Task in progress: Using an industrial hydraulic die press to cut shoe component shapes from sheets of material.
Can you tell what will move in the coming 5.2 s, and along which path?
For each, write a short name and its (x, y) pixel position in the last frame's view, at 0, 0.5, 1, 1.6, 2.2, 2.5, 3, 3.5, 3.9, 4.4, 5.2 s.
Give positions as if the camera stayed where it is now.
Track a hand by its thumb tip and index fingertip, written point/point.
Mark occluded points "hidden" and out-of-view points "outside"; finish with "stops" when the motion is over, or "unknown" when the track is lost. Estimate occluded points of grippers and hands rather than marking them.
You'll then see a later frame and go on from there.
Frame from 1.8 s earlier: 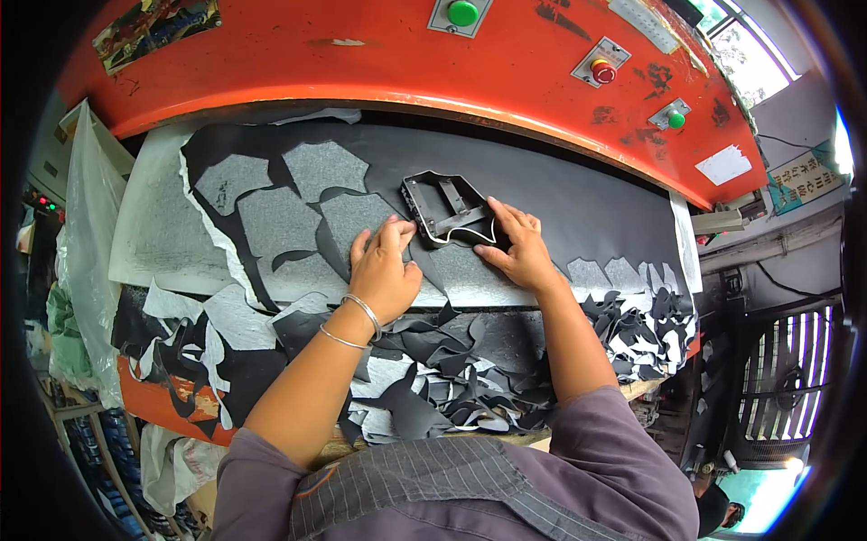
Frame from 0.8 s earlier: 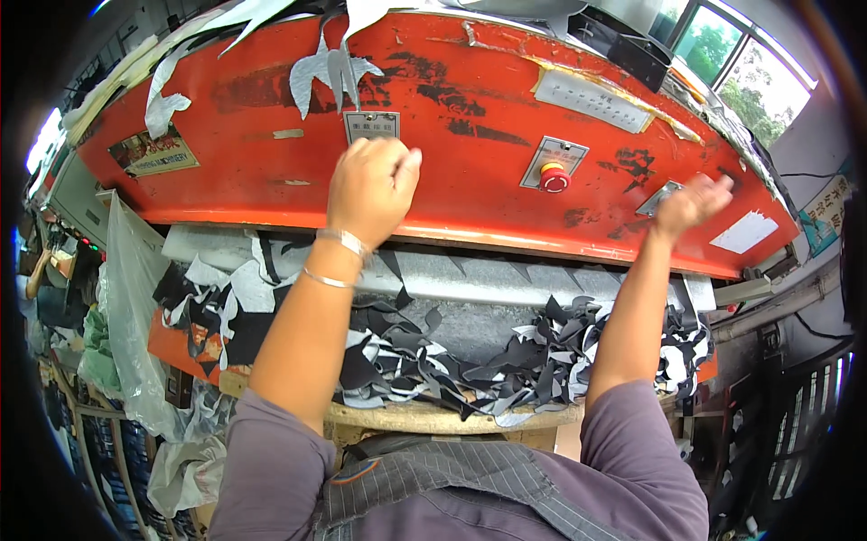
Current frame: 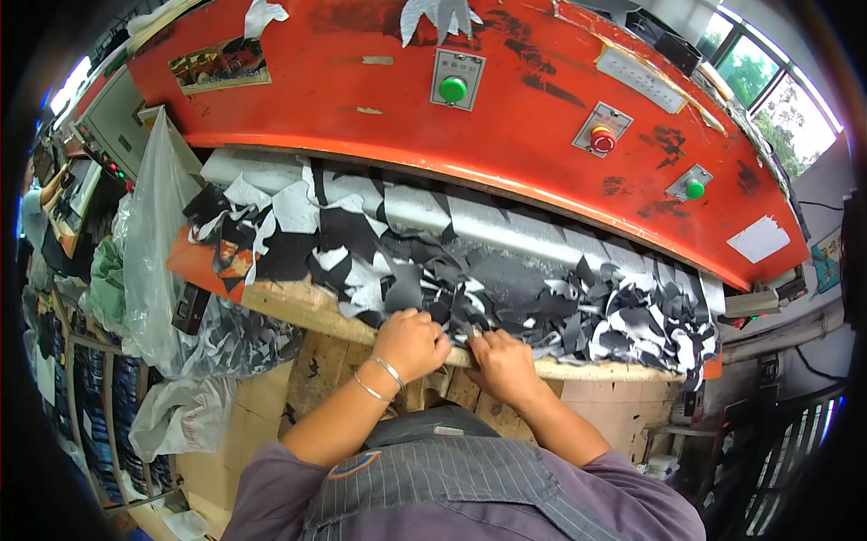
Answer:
black metal cutting die: hidden (455, 174) (449, 206) (440, 139) (443, 135) (435, 144) hidden hidden hidden hidden (429, 136)
wood-edged sliding press table: (454, 257) (437, 248) (437, 248) (437, 248) (437, 248) (437, 248) (437, 248) (437, 248) (450, 245) stops
grey-backed cut shoe piece: hidden hidden (428, 211) (386, 232) stops
left hand: (445, 338)/(432, 342) (449, 233)/(445, 206) (442, 218)/(434, 207) (404, 162)/(390, 132) (414, 161)/(406, 132) (392, 141)/(378, 124) (498, 152)/(479, 159) (466, 238)/(444, 240) (423, 337)/(412, 334) (401, 267)/(392, 238) (381, 212)/(372, 177)
right hand: (471, 370)/(479, 352) (461, 206)/(453, 165) (456, 240)/(451, 222) (455, 163)/(455, 130) (464, 165)/(475, 133) (508, 157)/(525, 129) (700, 196)/(720, 203) (639, 271)/(665, 255) (468, 369)/(479, 358) (484, 342)/(497, 320) (426, 166)/(436, 144)

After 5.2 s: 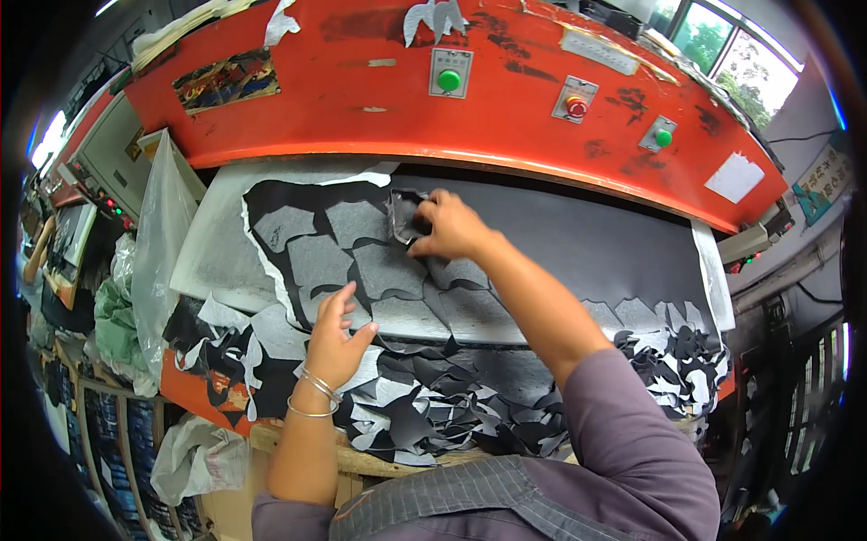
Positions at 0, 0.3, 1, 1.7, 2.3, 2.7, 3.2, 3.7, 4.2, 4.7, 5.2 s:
black metal cutting die: (410, 218) (404, 351) (514, 261) (523, 258) (532, 266) (539, 272) (550, 281) (535, 274) (508, 229) (498, 216) (501, 216)
wood-edged sliding press table: (440, 338) (440, 338) (440, 338) (440, 338) (440, 338) (497, 343) (492, 339) (474, 340) (474, 340) (474, 340) (485, 332)
left hand: (371, 332)/(351, 290) (404, 363)/(384, 308) (476, 310)/(472, 284) (488, 300)/(489, 279) (472, 211)/(444, 230) (511, 468)/(501, 469) (503, 461)/(491, 462) (510, 329)/(498, 283) (470, 311)/(457, 276) (462, 247)/(453, 207) (461, 247)/(451, 213)
right hand: (414, 256)/(421, 223) (424, 394)/(414, 361) (530, 288)/(534, 243) (546, 295)/(554, 250) (758, 211)/(776, 211) (540, 486)/(538, 459) (570, 454)/(556, 427) (538, 313)/(534, 267) (515, 258)/(509, 227) (524, 248)/(525, 203) (523, 248)/(525, 202)

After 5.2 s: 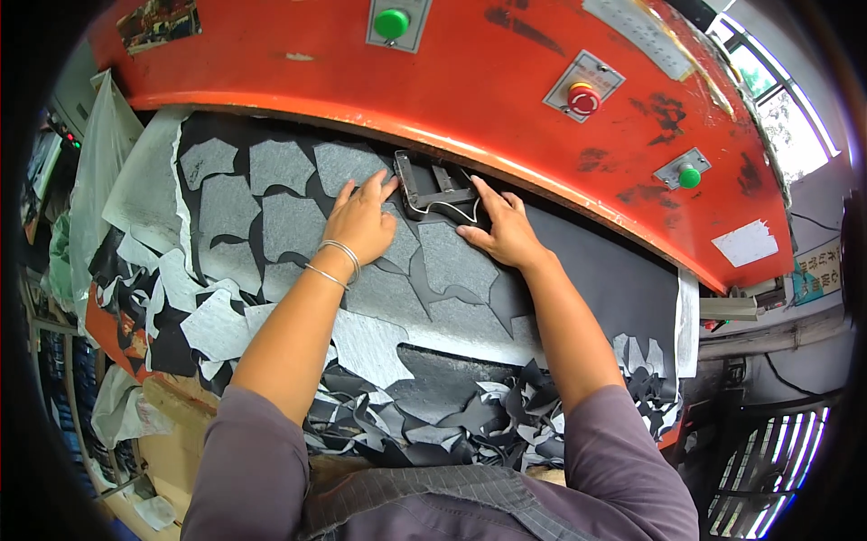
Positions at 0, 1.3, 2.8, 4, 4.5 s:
black metal cutting die: (436, 188) hidden (402, 365) (517, 268) (520, 270)
wood-edged sliding press table: (396, 322) (393, 338) (424, 334) stops
large black material sheet: (427, 227) (438, 242) stops
black cut shoe piece: hidden hidden (376, 393) (306, 370) (306, 370)
left hand: (385, 216)/(382, 173) (398, 481)/(385, 481) (383, 389)/(393, 380) (452, 332)/(452, 306) (480, 301)/(491, 281)
right hand: (461, 233)/(477, 178) (420, 489)/(425, 476) (422, 427)/(406, 390) (525, 312)/(531, 270) (546, 315)/(564, 268)

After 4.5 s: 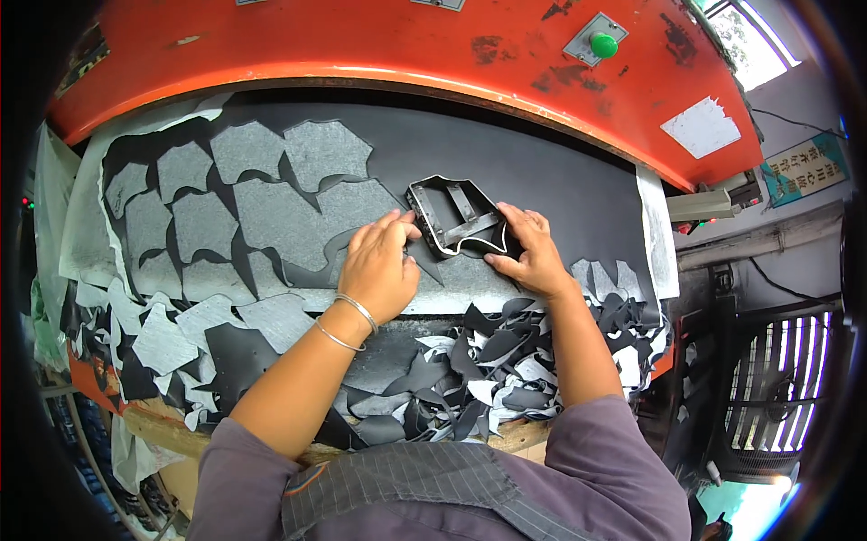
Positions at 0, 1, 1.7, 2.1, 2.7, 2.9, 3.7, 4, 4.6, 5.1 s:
black metal cutting die: (458, 216) (445, 219) (445, 219) (445, 219) (434, 277) (430, 253) (424, 157) (424, 158) hidden hidden
wood-edged sliding press table: (366, 308) (366, 308) (378, 319) (382, 321) (363, 309) (363, 309) (363, 309) (363, 309) (363, 309) (371, 306)
grey-backed cut shoe piece: hidden hidden hidden hidden (423, 315) (421, 331) (391, 344) stops
left hand: (406, 260)/(411, 236) (136, 166)/(145, 192) (421, 476)/(411, 476) (430, 480)/(419, 466) (443, 329)/(421, 262) (419, 347)/(402, 331) (396, 226)/(382, 191) (397, 227)/(382, 186) (174, 109)/(166, 141) (433, 473)/(430, 457)
right hand: (491, 262)/(502, 205) (716, 162)/(751, 158) (476, 467)/(476, 454) (494, 353)/(490, 296) (463, 349)/(445, 301) (451, 331)/(439, 287) (458, 201)/(467, 149) (459, 201)/(468, 147) (704, 130)/(752, 137) (464, 461)/(467, 451)

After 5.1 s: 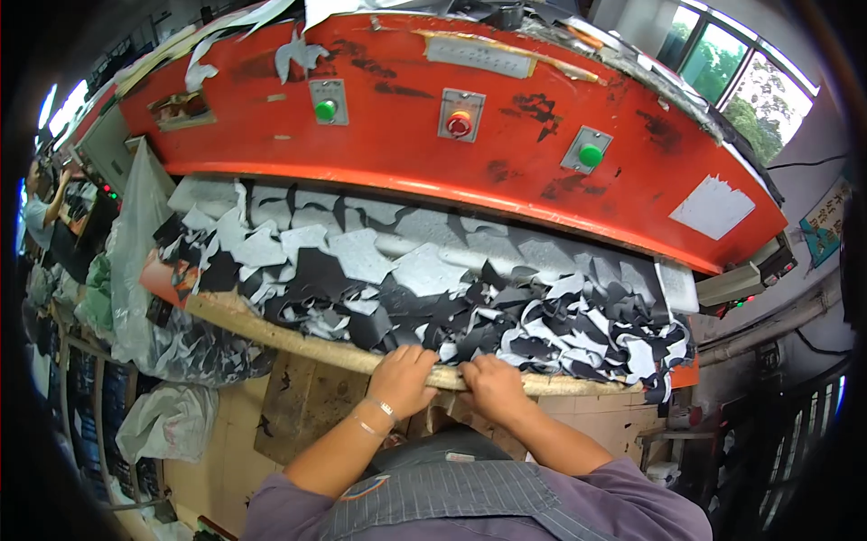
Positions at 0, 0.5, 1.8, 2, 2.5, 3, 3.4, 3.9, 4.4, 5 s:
black metal cutting die: hidden (462, 165) (533, 210) (537, 211) (536, 211) (536, 211) (536, 211) (536, 211) (538, 238) (507, 177)
wood-edged sliding press table: (420, 264) (424, 263) (459, 267) (459, 267) (459, 267) (459, 267) (458, 269) (462, 256) stops
black cut shoe piece: hidden hidden hidden hidden hidden hidden hidden hidden (522, 248) (477, 298)
left hand: (435, 391)/(436, 361) (438, 376)/(429, 355) (516, 256)/(511, 231) (520, 257)/(514, 231) (506, 241)/(499, 221) (362, 175)/(354, 190) (479, 390)/(484, 370) (506, 329)/(498, 322) (539, 261)/(517, 217) (499, 216)/(494, 200)
right hand: (466, 394)/(469, 376) (467, 251)/(469, 219) (548, 245)/(555, 204) (553, 246)/(559, 209) (554, 246)/(568, 206) (571, 234)/(588, 227) (515, 394)/(520, 368) (540, 273)/(542, 238) (547, 280)/(539, 251) (515, 196)/(520, 164)

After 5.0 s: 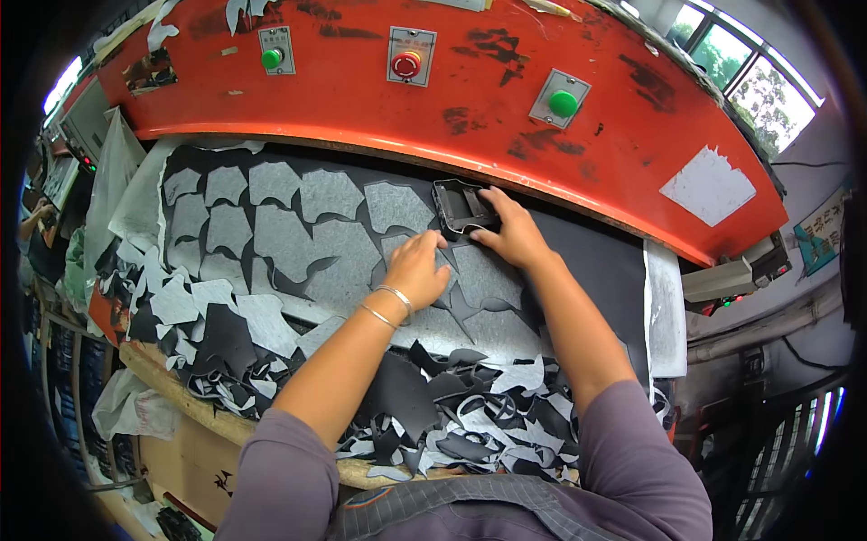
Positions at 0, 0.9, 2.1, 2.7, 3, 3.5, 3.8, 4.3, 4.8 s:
black metal cutting die: (465, 208) (480, 226) (480, 226) (474, 207) (492, 363) (572, 283) (570, 281) (570, 274) (577, 312)
wood-edged sliding press table: (386, 335) (386, 335) (420, 332) (489, 334) stops
grey-backed cut shoe piece: hidden hidden hidden hidden (432, 363) (426, 341) (411, 341) stops
left hand: (445, 268)/(441, 245) (286, 142)/(288, 155) (395, 479)/(384, 462) (439, 331)/(420, 286) (467, 404)/(458, 312) (430, 347)/(419, 306) (525, 333)/(523, 300) (530, 334)/(529, 303) (234, 154)/(200, 144)
right hand: (472, 237)/(484, 190) (550, 223)/(576, 198) (456, 428)/(448, 399) (465, 247)/(476, 212) (478, 413)/(463, 363) (559, 311)/(559, 284) (561, 316)/(577, 273) (568, 321)/(588, 275) (579, 252)/(612, 216)

